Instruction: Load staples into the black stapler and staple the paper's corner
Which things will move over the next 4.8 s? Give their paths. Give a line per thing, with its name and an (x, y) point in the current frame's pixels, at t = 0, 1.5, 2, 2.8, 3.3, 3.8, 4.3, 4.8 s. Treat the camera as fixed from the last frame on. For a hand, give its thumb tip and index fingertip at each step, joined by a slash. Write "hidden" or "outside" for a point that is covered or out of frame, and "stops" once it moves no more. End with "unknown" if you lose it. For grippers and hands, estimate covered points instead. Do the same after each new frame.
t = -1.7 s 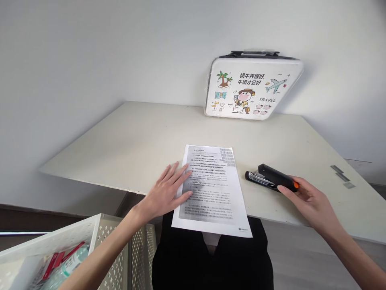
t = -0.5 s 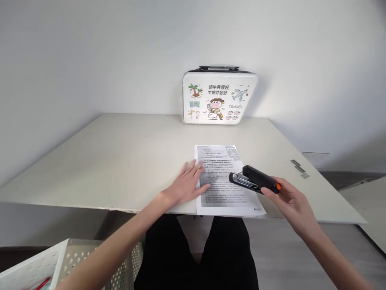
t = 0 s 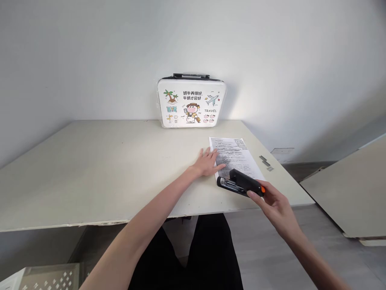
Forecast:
black stapler with orange button: (241, 184) (181, 180) (182, 179) (169, 197) (181, 190) (168, 166) (152, 146) (146, 144)
short gray staple pieces: hidden hidden hidden (154, 185) (144, 187) (135, 188) (124, 190) (127, 188)
left hand: (225, 165)/(220, 153) (153, 184)/(154, 175) (143, 178)/(148, 173) (153, 180)/(159, 177) (145, 180)/(153, 176) (140, 177)/(147, 171) (124, 183)/(127, 180) (126, 184)/(128, 179)
right hand: (249, 191)/(249, 185) (197, 174)/(191, 178) (197, 175)/(191, 178) (190, 202)/(173, 206) (201, 193)/(188, 190) (174, 172)/(178, 165) (154, 149)/(159, 144) (152, 147)/(155, 141)

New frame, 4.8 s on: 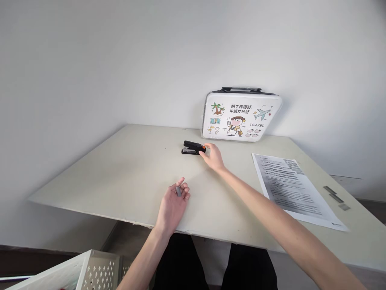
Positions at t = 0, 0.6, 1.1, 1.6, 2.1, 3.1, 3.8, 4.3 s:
bunch of spare staple strips: (335, 197) (335, 197) (335, 197) (338, 189) (336, 188) hidden (328, 177) (329, 180)
short gray staple pieces: (179, 190) (244, 202) (360, 206) hidden hidden hidden hidden hidden
left hand: (178, 185)/(181, 181) (240, 187)/(255, 192) (221, 184)/(217, 185) (222, 191)/(216, 188) (219, 190)/(215, 189) (217, 190)/(215, 189) (217, 190)/(215, 190) (217, 191)/(216, 192)
right hand: (199, 152)/(201, 147) (244, 204)/(237, 199) (359, 209)/(359, 202) (339, 195)/(343, 192) (340, 194)/(339, 194) unknown

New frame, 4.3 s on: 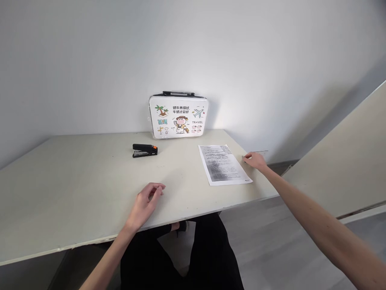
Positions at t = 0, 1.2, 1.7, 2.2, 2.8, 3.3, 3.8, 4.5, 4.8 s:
printed paper sheets: (223, 164) (223, 164) (223, 164) (223, 164) (223, 166) (209, 183) (144, 204) (135, 202) (135, 202)
bunch of spare staple strips: (244, 158) hidden (203, 152) (183, 154) (159, 157) stops
left hand: (163, 187)/(164, 190) (164, 187)/(165, 190) (162, 189)/(165, 192) (158, 192)/(163, 195) (159, 191)/(163, 194) (161, 190)/(164, 190) (130, 197)/(134, 181) (115, 191)/(115, 182) (115, 192)/(116, 182)

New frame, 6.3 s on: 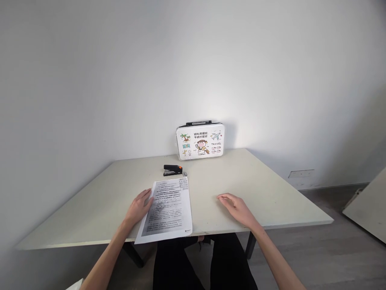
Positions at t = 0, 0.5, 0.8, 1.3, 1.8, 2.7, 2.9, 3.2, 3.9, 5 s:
black stapler with orange button: (173, 170) (173, 170) (173, 170) (174, 168) (196, 178) (217, 199) stops
left hand: (153, 197)/(152, 191) (153, 197)/(152, 190) (158, 184)/(158, 179) (175, 167)/(173, 162) (192, 178)/(191, 174) (211, 204)/(205, 203) (210, 203)/(206, 204) (205, 204)/(202, 204) (183, 178)/(183, 175) (185, 174)/(183, 169)
right hand: (221, 197)/(216, 199) (222, 196)/(217, 199) (222, 197)/(217, 200) (223, 195)/(217, 200) (225, 192)/(220, 195) (228, 190)/(221, 192) (221, 198)/(219, 195) (221, 202)/(220, 196) stops

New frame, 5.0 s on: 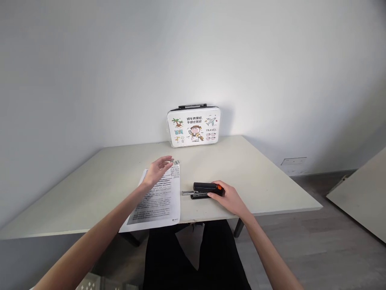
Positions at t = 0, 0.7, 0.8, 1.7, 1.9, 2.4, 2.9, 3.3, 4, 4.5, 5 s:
single silver staple strip: hidden (172, 163) (172, 162) (165, 172) (167, 174) (177, 185) (192, 191) (191, 190) stops
left hand: (173, 163)/(172, 158) (174, 159)/(172, 156) (173, 158)/(172, 156) (166, 165)/(167, 170) (168, 168)/(173, 170) (187, 186)/(188, 183) (191, 193)/(193, 190) (190, 193)/(192, 192) (190, 188)/(190, 188) (187, 189)/(189, 189) (187, 188)/(188, 189)

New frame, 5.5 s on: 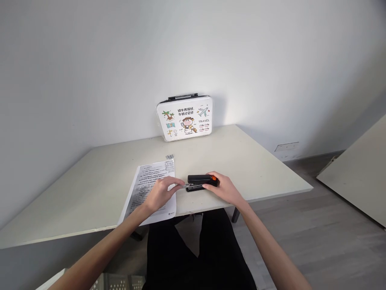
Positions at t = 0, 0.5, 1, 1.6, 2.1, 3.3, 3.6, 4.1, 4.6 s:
printed paper sheets: (151, 190) (151, 190) (151, 190) (151, 190) (151, 190) (151, 203) (157, 217) (161, 222) (172, 221)
left hand: (182, 185)/(185, 186) (181, 185)/(184, 185) (182, 186)/(185, 185) (184, 187)/(185, 186) (179, 190)/(179, 190) (154, 233)/(165, 210) (160, 256)/(177, 231) (180, 206)/(183, 184) (195, 204)/(194, 182)
right hand: (205, 185)/(205, 179) (205, 185)/(205, 179) (205, 185)/(206, 179) (205, 185)/(206, 179) (206, 184)/(205, 178) (203, 186)/(204, 182) (203, 187)/(204, 183) (203, 176)/(203, 178) (181, 169)/(188, 177)

